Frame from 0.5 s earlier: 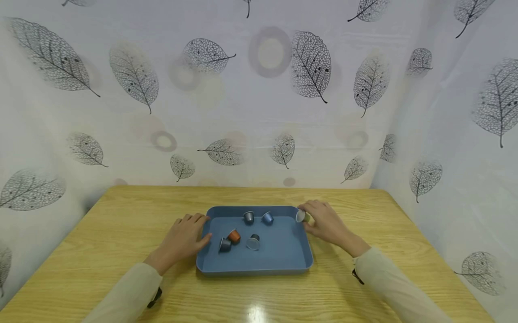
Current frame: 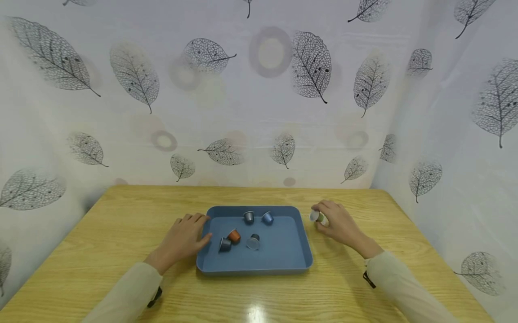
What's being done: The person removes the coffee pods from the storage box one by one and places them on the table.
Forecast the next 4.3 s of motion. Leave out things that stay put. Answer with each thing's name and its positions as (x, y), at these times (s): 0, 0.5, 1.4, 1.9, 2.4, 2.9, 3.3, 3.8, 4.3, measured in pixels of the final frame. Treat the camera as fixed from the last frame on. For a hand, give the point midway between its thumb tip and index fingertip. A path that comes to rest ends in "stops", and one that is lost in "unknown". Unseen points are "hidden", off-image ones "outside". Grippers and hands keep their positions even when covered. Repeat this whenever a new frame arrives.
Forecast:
green coffee pod: (316, 216) (329, 216) (347, 215) (350, 221) (350, 224) stops
right hand: (315, 217) (328, 217) (346, 217) (350, 222) (349, 225) (349, 227) (349, 227) (349, 225) (345, 221)

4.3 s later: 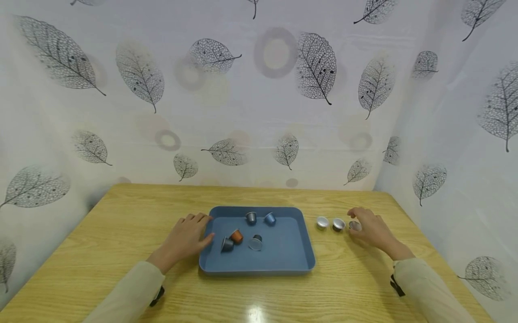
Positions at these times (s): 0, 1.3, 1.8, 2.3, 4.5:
right hand: (348, 223) (302, 221) (288, 221) (279, 219) (269, 223)

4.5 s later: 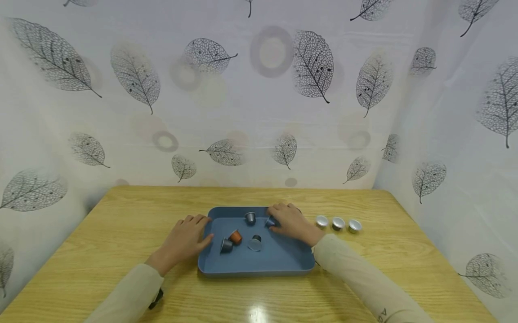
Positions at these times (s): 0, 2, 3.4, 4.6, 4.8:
blue coffee pod: (270, 222) (279, 220) (309, 222) (325, 234) (325, 235)
right hand: (268, 223) (279, 222) (307, 222) (322, 236) (322, 237)

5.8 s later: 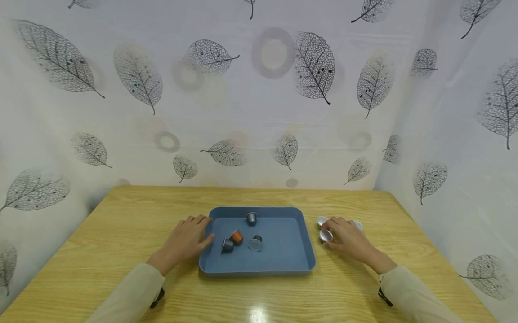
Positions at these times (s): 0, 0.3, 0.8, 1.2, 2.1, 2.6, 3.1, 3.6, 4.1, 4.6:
right hand: (323, 239) (324, 240) (324, 236) (316, 231) (289, 236) (273, 240) (260, 243) (256, 246) (253, 246) (251, 248)

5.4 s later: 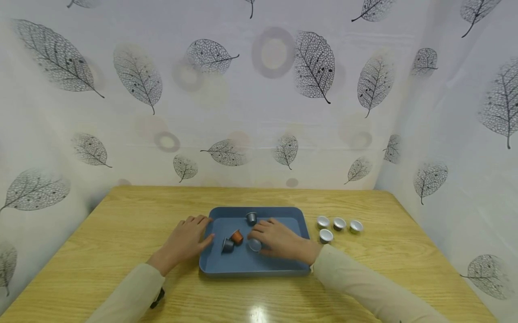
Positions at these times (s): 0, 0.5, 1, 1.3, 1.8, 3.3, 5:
dark coffee pod with silver lid: (254, 244) (259, 241) (267, 238) (272, 236) (281, 233) (322, 228) (342, 235)
right hand: (252, 247) (257, 243) (264, 241) (269, 239) (279, 235) (320, 230) (340, 238)

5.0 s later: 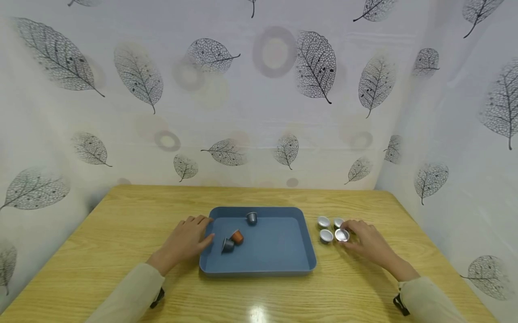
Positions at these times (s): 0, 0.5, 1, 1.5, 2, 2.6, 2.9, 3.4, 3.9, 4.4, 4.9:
right hand: (341, 238) (341, 239) (341, 238) (343, 238) (343, 236) (331, 229) (319, 227) (297, 225) (281, 223) (269, 220) (260, 217)

